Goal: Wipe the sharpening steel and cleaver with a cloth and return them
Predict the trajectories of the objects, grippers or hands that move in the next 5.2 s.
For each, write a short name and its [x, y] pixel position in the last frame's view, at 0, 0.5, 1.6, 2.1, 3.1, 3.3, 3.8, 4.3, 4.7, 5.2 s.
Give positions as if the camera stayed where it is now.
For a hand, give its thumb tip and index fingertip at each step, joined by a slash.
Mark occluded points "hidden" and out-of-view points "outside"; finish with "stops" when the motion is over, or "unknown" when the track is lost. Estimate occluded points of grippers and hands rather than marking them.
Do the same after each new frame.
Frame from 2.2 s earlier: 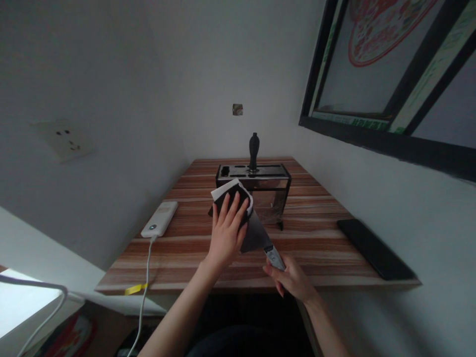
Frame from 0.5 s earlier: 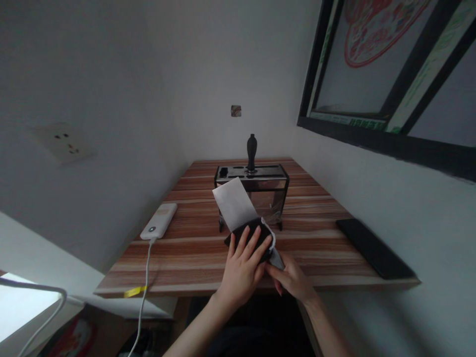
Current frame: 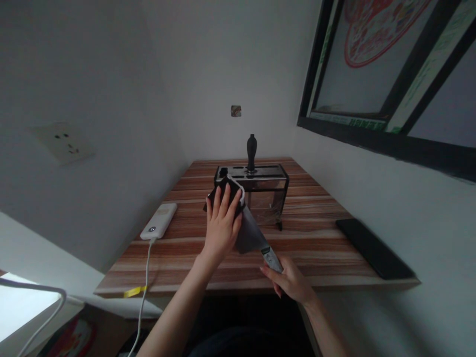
black cloth with white edge: [225, 196] [228, 200] [251, 234] [225, 198] [248, 241] [254, 250] [246, 234] [225, 198] [221, 193] [248, 232]
left hand: [237, 213]/[240, 192] [240, 219]/[245, 198] [259, 256]/[271, 236] [238, 215]/[242, 195] [259, 261]/[268, 242] [260, 271]/[273, 253] [254, 255]/[264, 234] [235, 214]/[239, 193] [235, 210]/[237, 189] [255, 253]/[267, 232]

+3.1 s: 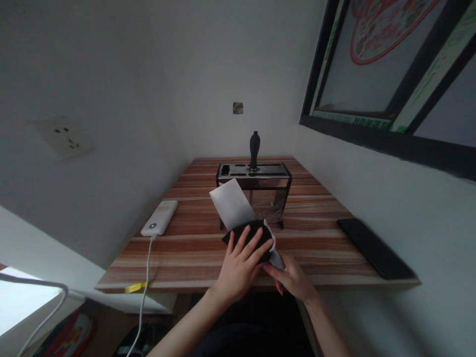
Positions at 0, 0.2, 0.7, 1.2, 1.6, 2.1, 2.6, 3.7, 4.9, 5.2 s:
steel cleaver: [246, 225] [246, 224] [246, 225] [248, 227] [248, 228] [248, 225] [247, 222] [242, 232] [238, 232] [228, 235]
black cloth with white edge: [249, 239] [256, 248] [247, 233] [227, 196] [223, 191] [249, 231] [258, 247] [210, 181] [234, 267] [227, 262]
left hand: [260, 260]/[270, 241] [261, 269]/[274, 252] [255, 254]/[266, 233] [237, 212]/[241, 191] [236, 208]/[239, 187] [257, 251]/[268, 231] [261, 269]/[277, 250] [207, 194]/[209, 177] [219, 255]/[234, 242] [213, 252]/[222, 243]
right hand: [263, 265]/[267, 266] [264, 267]/[268, 268] [262, 265]/[265, 267] [262, 265]/[267, 268] [262, 267]/[267, 268] [263, 264]/[266, 264] [265, 266]/[265, 265] [261, 270]/[266, 273] [270, 260]/[273, 261] [262, 260]/[262, 252]

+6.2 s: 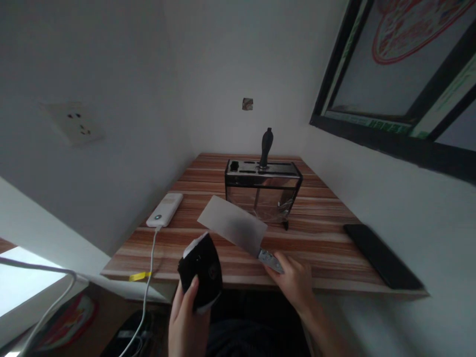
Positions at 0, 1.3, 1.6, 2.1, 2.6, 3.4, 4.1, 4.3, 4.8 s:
black cloth with white edge: [202, 271] [216, 218] [204, 211] [233, 229] [260, 248] [223, 221] [219, 216] [237, 229] [260, 249]
left hand: [203, 279]/[198, 256] [231, 228]/[232, 206] [217, 217]/[215, 196] [247, 243]/[253, 221] [275, 269]/[285, 245] [238, 231]/[241, 211] [234, 227]/[236, 206] [251, 243]/[255, 221] [275, 271]/[284, 247]
right hand: [267, 259]/[272, 262] [267, 266]/[270, 267] [268, 266]/[270, 266] [267, 265]/[271, 267] [282, 267]/[273, 268] [267, 266]/[271, 265] [267, 266]/[272, 267] [267, 266]/[272, 267] [278, 268]/[272, 270]

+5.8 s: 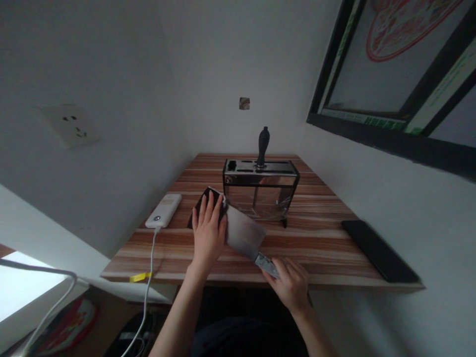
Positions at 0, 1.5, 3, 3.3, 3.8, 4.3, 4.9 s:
black cloth with white edge: [207, 209] [254, 246] [243, 236] [254, 245] [236, 231] [206, 211] [230, 226]
left hand: [222, 216]/[222, 197] [268, 265]/[277, 242] [258, 251]/[265, 230] [269, 263]/[278, 242] [250, 244]/[256, 224] [221, 218]/[221, 200] [245, 237]/[249, 217]

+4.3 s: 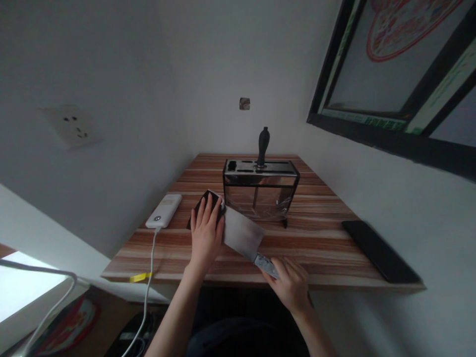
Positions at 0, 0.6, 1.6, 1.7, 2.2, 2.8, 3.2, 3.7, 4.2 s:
black cloth with white edge: [206, 211] [230, 226] [239, 233] [234, 229] [205, 211] [241, 234] [255, 245] [239, 233] [205, 212]
left hand: [221, 218]/[221, 200] [244, 238]/[249, 217] [253, 248]/[260, 227] [248, 243]/[254, 222] [220, 217]/[220, 200] [255, 249]/[262, 228] [268, 264]/[278, 243] [252, 249]/[261, 228] [219, 218]/[220, 200]

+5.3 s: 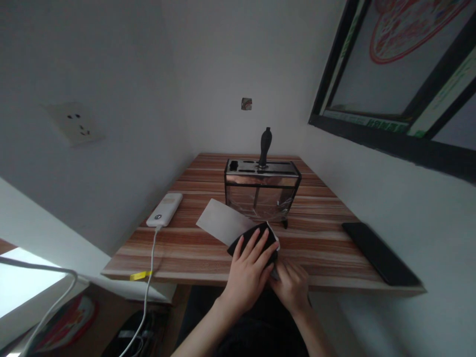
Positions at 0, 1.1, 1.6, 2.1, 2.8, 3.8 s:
black cloth with white edge: [254, 244] [204, 213] [251, 240] [253, 243] [205, 213] [255, 246]
left hand: [268, 263]/[278, 243] [220, 219]/[220, 201] [266, 257]/[274, 236] [267, 260]/[276, 239] [217, 219]/[218, 200] [269, 264]/[279, 242]

